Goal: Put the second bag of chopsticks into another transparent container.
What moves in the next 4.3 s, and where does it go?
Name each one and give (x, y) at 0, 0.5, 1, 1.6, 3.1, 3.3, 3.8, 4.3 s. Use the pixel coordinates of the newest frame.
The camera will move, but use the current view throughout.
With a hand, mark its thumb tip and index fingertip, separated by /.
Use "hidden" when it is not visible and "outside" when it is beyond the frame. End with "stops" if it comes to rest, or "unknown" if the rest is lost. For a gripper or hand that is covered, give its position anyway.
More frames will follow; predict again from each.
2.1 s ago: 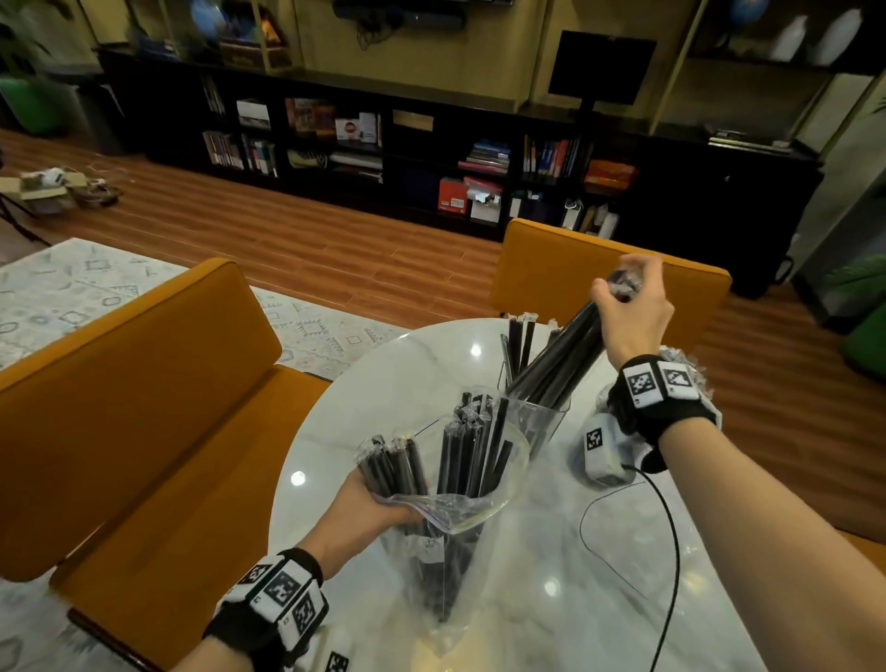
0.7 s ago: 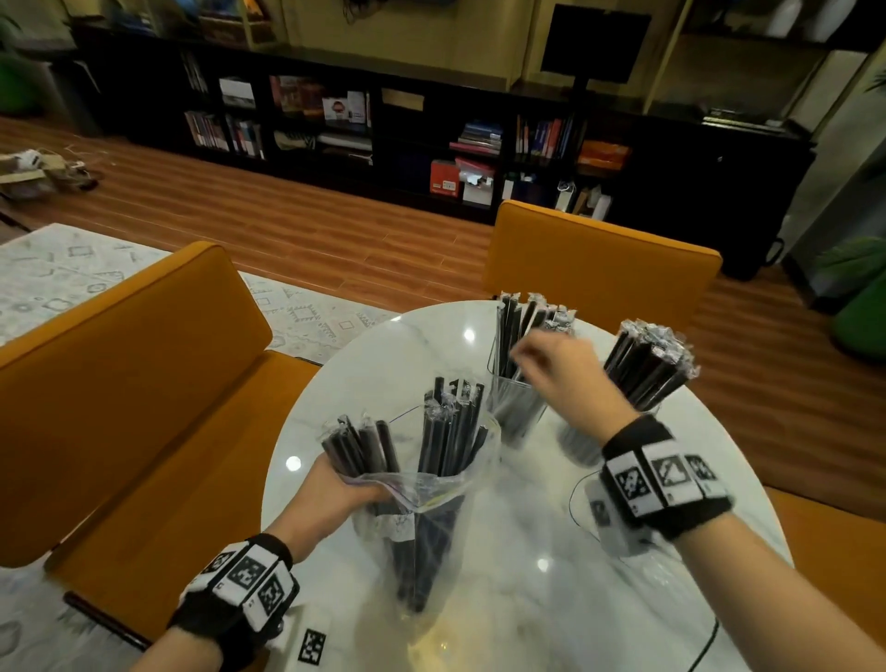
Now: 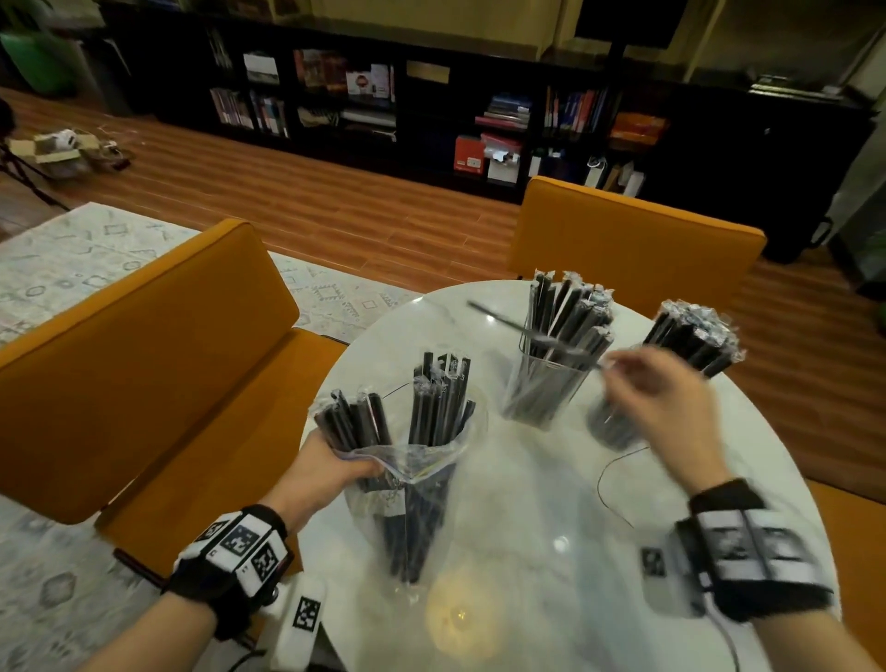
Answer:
clear zip plastic bag: (408, 492) (427, 489) (450, 488) (474, 476) (469, 471) (477, 456) (480, 470) (473, 473)
bundle of wrapped black chopsticks: (432, 436) (461, 437) (470, 449) (573, 341) (572, 334) (572, 334) hidden hidden
bundle of wrapped black chopsticks: (371, 457) (392, 451) (420, 447) (435, 441) (430, 441) (444, 437) (474, 450) (483, 446)
single wrapped black chopstick: (537, 337) (536, 328) (565, 279) stops
left hand: (382, 469)/(386, 439) (406, 460)/(410, 426) (444, 453)/(446, 416) (455, 454)/(452, 410) (450, 452)/(436, 407) (437, 459)/(442, 410) (447, 457)/(458, 406) (450, 427)/(453, 393)
right hand: (603, 378)/(601, 369) (541, 305)/(552, 267) (462, 404)/(479, 392) (603, 264)/(616, 249) (582, 333)/(571, 340) (521, 433)/(553, 389) (531, 456)/(521, 386) (492, 466)/(496, 398)

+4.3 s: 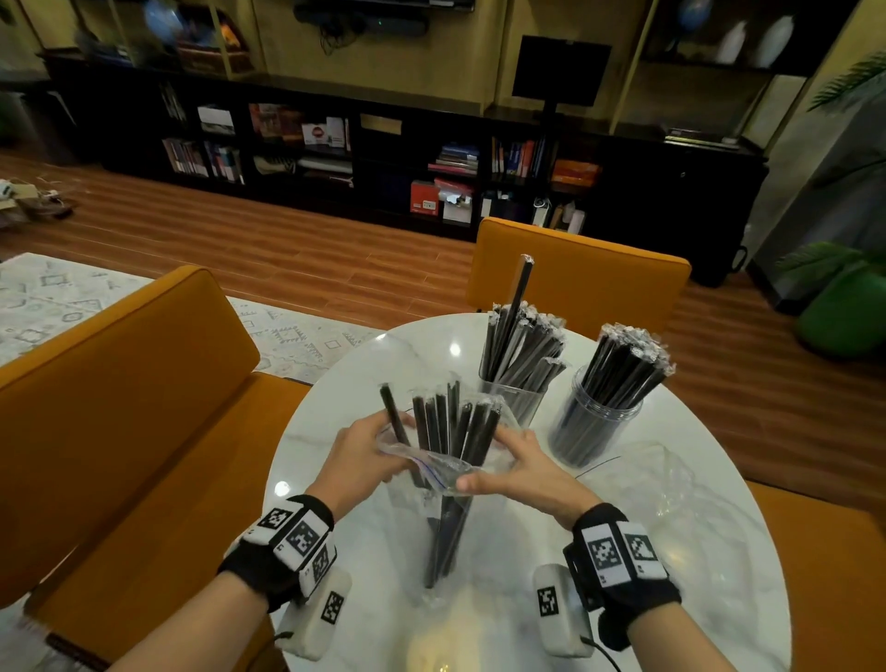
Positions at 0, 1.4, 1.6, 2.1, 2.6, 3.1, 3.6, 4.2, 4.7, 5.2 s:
clear zip plastic bag: (443, 502) (523, 532) (555, 506) (512, 501) stops
bundle of wrapped black chopsticks: (450, 471) (553, 511) (637, 460) (735, 232) hidden hidden hidden hidden hidden hidden
left hand: (417, 456)/(419, 422) (512, 449)/(514, 447) (509, 457)/(511, 448) (481, 522)/(429, 506) unknown
right hand: (458, 488)/(459, 423) (519, 474)/(524, 448) (621, 410)/(630, 405) (729, 182)/(752, 168) unknown

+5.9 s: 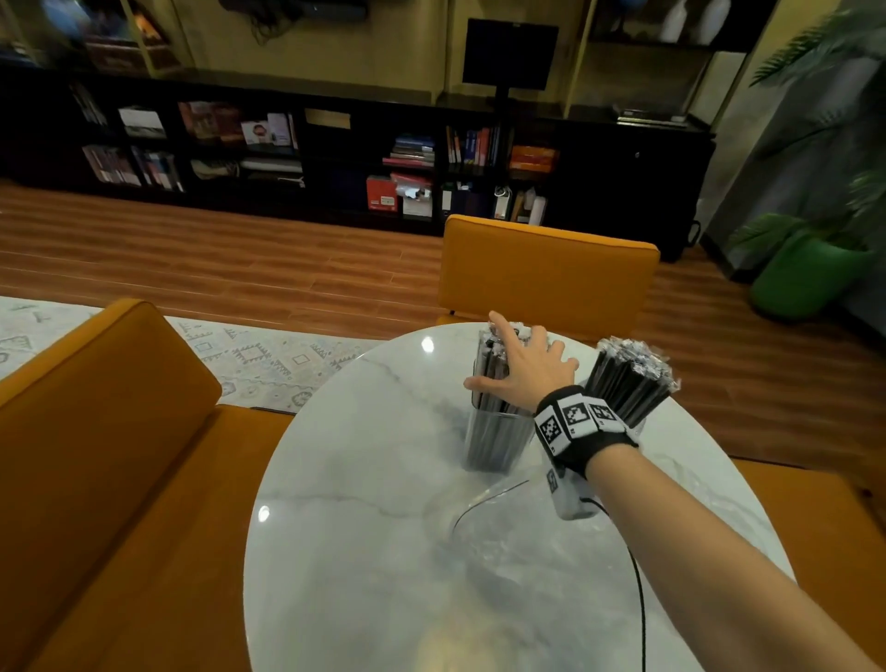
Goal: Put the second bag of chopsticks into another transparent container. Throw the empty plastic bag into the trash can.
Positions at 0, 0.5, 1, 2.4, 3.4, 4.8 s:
clear zip plastic bag: (519, 540) (519, 540) (519, 540) (519, 540) (528, 557) (556, 520)
crumpled clear plastic bag: (630, 554) (630, 554) hidden (578, 527) (571, 544) (599, 550)

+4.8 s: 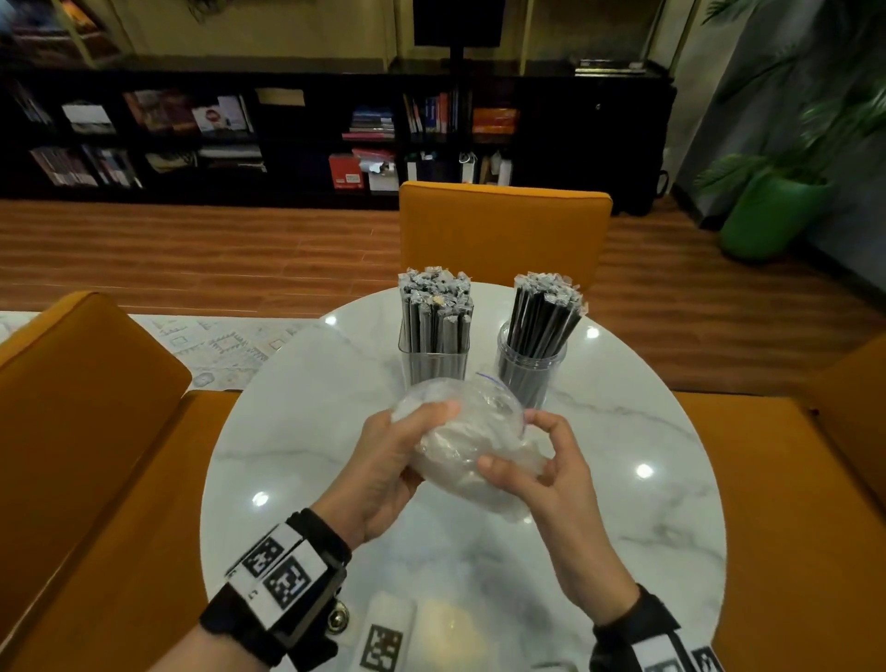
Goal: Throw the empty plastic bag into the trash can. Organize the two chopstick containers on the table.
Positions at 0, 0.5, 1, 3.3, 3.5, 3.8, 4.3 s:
clear zip plastic bag: (464, 436) (487, 457) hidden hidden hidden hidden hidden
crumpled clear plastic bag: (478, 446) (497, 470) hidden hidden hidden hidden hidden
square clear chopstick container: (435, 363) (435, 363) (435, 363) (435, 363) (435, 363) (435, 363) (440, 343)
round clear chopstick container: (527, 371) (527, 371) (527, 371) (527, 371) (527, 371) (527, 371) (523, 343)
left hand: (456, 407)/(466, 401) (473, 384)/(472, 371) unknown
right hand: (479, 474)/(505, 416) (487, 468)/(500, 395) unknown

